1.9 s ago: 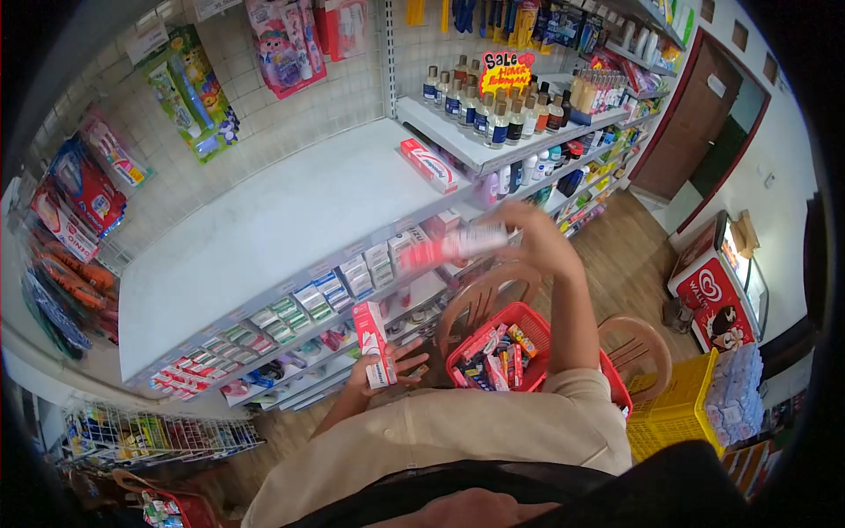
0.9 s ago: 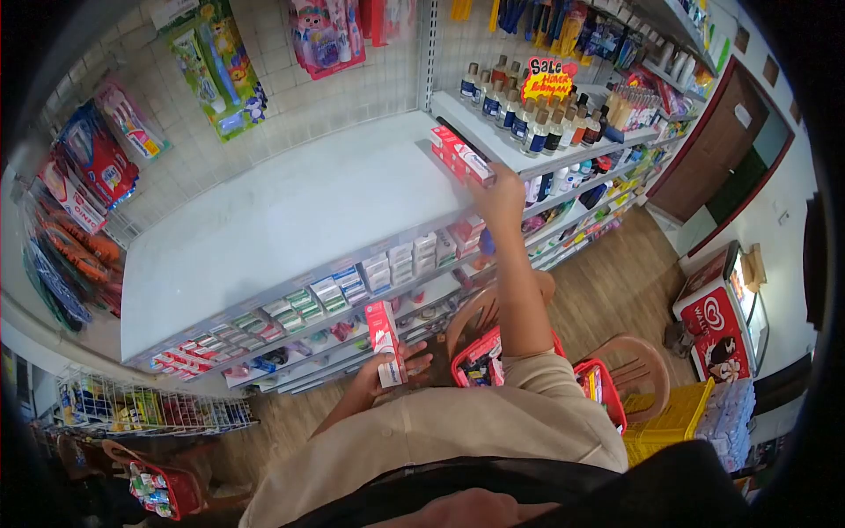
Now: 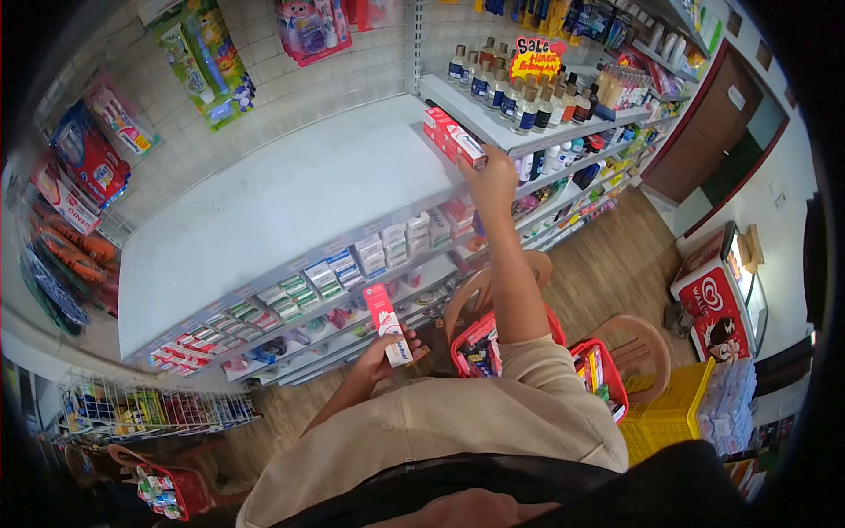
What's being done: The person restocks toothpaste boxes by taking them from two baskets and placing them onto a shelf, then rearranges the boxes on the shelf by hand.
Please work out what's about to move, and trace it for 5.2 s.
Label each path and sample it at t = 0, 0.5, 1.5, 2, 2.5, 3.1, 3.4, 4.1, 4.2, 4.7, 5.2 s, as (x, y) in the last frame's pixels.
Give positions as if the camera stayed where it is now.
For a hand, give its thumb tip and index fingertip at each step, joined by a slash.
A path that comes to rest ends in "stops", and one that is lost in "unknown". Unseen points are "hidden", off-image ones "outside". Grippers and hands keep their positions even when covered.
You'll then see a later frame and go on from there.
red and white Pepsodent toothpaste box: (388, 325) (412, 323) (463, 234) (443, 226) (442, 222) stops
left hand: (401, 333)/(405, 327) (411, 317)/(420, 320) (410, 324)/(412, 323) (395, 338)/(395, 336) (392, 341)/(388, 337) (388, 343)/(386, 344) (387, 343)/(385, 343) (386, 359)/(385, 355) (391, 361)/(391, 361) (411, 378)/(408, 382) (494, 375)/(491, 376)
right hand: (462, 156)/(483, 145) (467, 264)/(488, 247) (466, 258)/(482, 245) (436, 234)/(456, 218) (435, 234)/(457, 217) (435, 231)/(459, 211) (434, 231)/(456, 211) (441, 239)/(465, 218) (446, 263)/(466, 244) (508, 388)/(512, 385) (508, 361)/(522, 341)

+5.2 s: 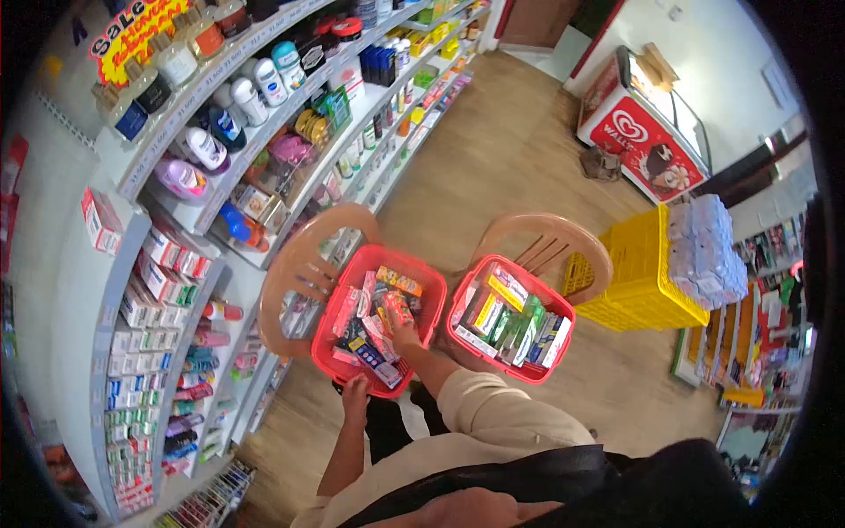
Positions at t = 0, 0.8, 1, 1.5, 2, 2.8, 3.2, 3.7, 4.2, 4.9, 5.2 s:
red and white Pepsodent toothpaste box: hidden hidden hidden hidden (388, 321) (384, 321) (361, 290) (145, 326) (155, 361) (228, 366) (186, 364)
red and white Pepsodent box with blue patch: (396, 313) (394, 375) (377, 381) (348, 382) (345, 366) (346, 379) (344, 400) (254, 413) (216, 440) (206, 416) (201, 414)
red and white Pepsodent toothpaste box: hidden (374, 332) (374, 332) (372, 332) (380, 376) hidden hidden hidden hidden hidden hidden
left hand: (363, 375)/(364, 374) (395, 380)/(400, 378) (387, 393)/(387, 386) (365, 382)/(365, 380) (366, 369)/(369, 365) (364, 381)/(363, 375) (360, 403)/(364, 395) (272, 413)/(277, 409) (234, 436)/(239, 435) (222, 410)/(234, 413) (220, 410)/(233, 414)
right hand: (389, 334)/(393, 304) (390, 352)/(385, 355) (379, 348)/(391, 345) (376, 340)/(376, 345) (380, 363)/(382, 367) (384, 329)/(384, 331) (388, 291)/(377, 293) (191, 356)/(178, 332) (142, 327)/(146, 295) (217, 354)/(228, 348) (215, 386)/(196, 348)

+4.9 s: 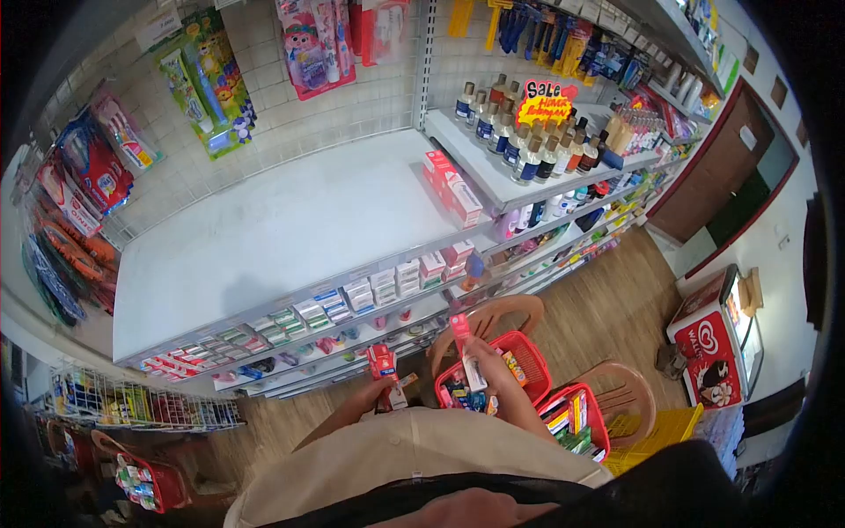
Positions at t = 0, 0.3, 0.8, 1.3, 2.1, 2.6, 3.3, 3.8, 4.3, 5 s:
red and white Pepsodent toothpaste box: (467, 351) (466, 334) (473, 164) (448, 162) (453, 172) stops
red and white Pepsodent box with blue patch: (385, 372) (390, 368) (383, 372) (371, 373) (373, 372) (373, 371) (372, 373) (374, 362) (412, 352) (434, 352)
red and white Pepsodent toothpaste box: hidden hidden hidden hidden hidden hidden hidden (389, 360) (402, 385) (413, 378)
left hand: (392, 376)/(395, 384) (399, 375)/(401, 384) (387, 373)/(392, 381) (380, 376)/(384, 383) (382, 379)/(387, 382) (383, 380)/(386, 385) (381, 378)/(384, 382) (382, 378)/(389, 370) (411, 377)/(419, 362) (425, 350)/(437, 356)
right hand: (466, 339)/(460, 340) (472, 358)/(469, 327) (479, 180)/(488, 160) (449, 171)/(464, 151) (466, 203)/(477, 184) (463, 209)/(480, 184) (462, 212)/(483, 183) (471, 233)/(500, 212) (424, 341)/(433, 316) (451, 310)/(442, 300)

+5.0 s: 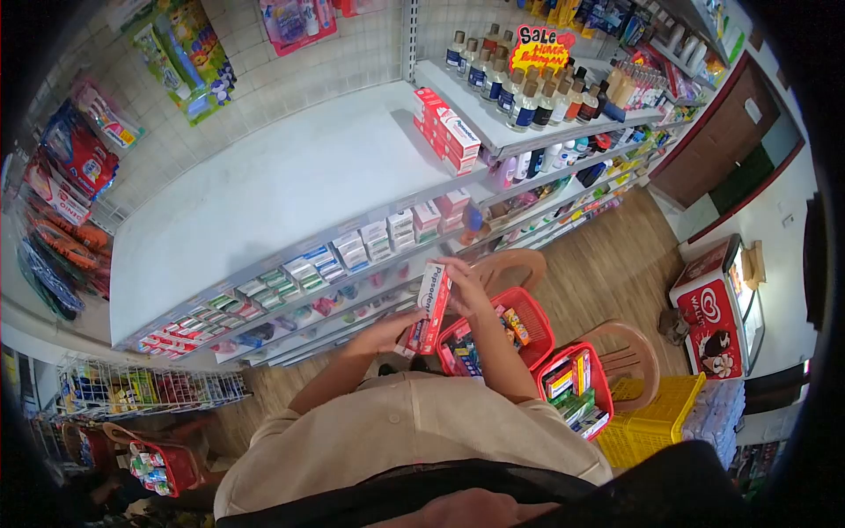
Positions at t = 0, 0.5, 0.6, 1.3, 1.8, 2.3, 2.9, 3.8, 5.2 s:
red and white Pepsodent box with blue patch: (430, 308) (424, 299) (435, 309) (457, 279) (453, 234) (434, 214) (432, 213) stops
red and white Pepsodent toothpaste box: (411, 337) (413, 331) (414, 331) (404, 320) (395, 338) (393, 338) (391, 335) (415, 305) (417, 147)
left hand: (422, 307)/(435, 313) (428, 304)/(434, 306) (434, 310)/(438, 313) (391, 284)/(414, 309) (393, 314)/(402, 334) (400, 325)/(404, 332) (394, 321)/(400, 328) (405, 324)/(401, 271) (390, 306)/(397, 285)
right hand: (448, 263)/(438, 254) (439, 318)/(450, 282) (452, 322)/(458, 282) (494, 292)/(494, 263) (463, 262)/(481, 244) (427, 223)/(447, 215) (420, 219)/(435, 215) (435, 284)/(430, 263) (428, 178)/(436, 164)

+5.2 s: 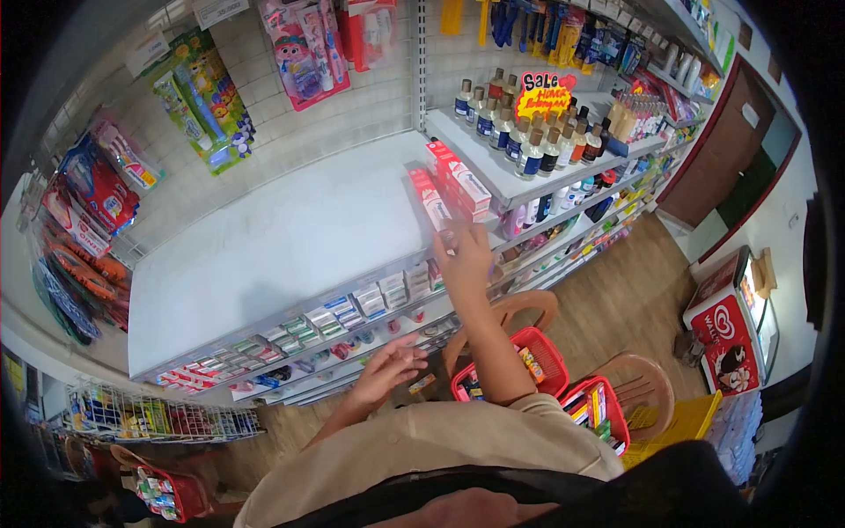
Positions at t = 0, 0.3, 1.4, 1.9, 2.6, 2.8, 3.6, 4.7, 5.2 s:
pink toothpaste box: hidden hidden hidden hidden hidden hidden (479, 403) (496, 409) (536, 404)
dark blue toothpaste box: hidden hidden hidden hidden (492, 415) (496, 417) (509, 385) stops
left hand: (408, 353)/(414, 333) (409, 361)/(417, 344) (393, 380)/(402, 371) (413, 382)/(418, 375) (491, 379)/(482, 367) (491, 394)/(478, 387) (496, 397)/(488, 396) (498, 421)/(490, 416) (535, 416)/(529, 408)
right hand: (442, 233)/(449, 219) (443, 231)/(450, 220) (447, 235)/(455, 224) (439, 331)/(452, 320) (537, 441)/(538, 441) (553, 458)/(553, 461) (533, 428)/(530, 429) (567, 390)/(563, 395) (562, 395)/(561, 394)

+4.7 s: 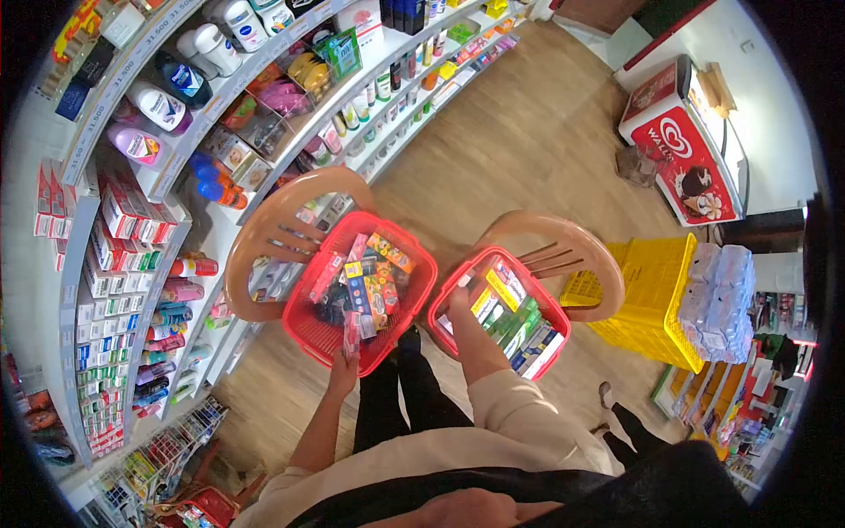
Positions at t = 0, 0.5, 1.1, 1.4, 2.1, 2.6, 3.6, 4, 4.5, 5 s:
pink toothpaste box: (351, 335) (393, 319) (376, 330) (378, 327) (354, 354) (176, 427) (104, 454) (54, 402) (21, 340) (96, 399)
red and white Pepsodent toothpaste box: (462, 282) (457, 290) (462, 286) (462, 286) (403, 341) (188, 438) (99, 460) (38, 404) hidden (20, 280)
left hand: (356, 351)/(348, 346) (396, 338)/(386, 327) (379, 347)/(370, 337) (382, 345)/(378, 336) (386, 363)/(379, 342) (199, 424)/(185, 404) (123, 472)/(111, 454) (57, 401)/(49, 384) (25, 339)/(22, 322) (102, 398)/(99, 388)
right hand: (456, 271)/(457, 275) (449, 281)/(451, 277) (455, 272)/(457, 273) (461, 275)/(467, 272) (406, 335)/(405, 310) (208, 428)/(187, 399) (74, 435)/(61, 394) (83, 437)/(52, 419) unknown

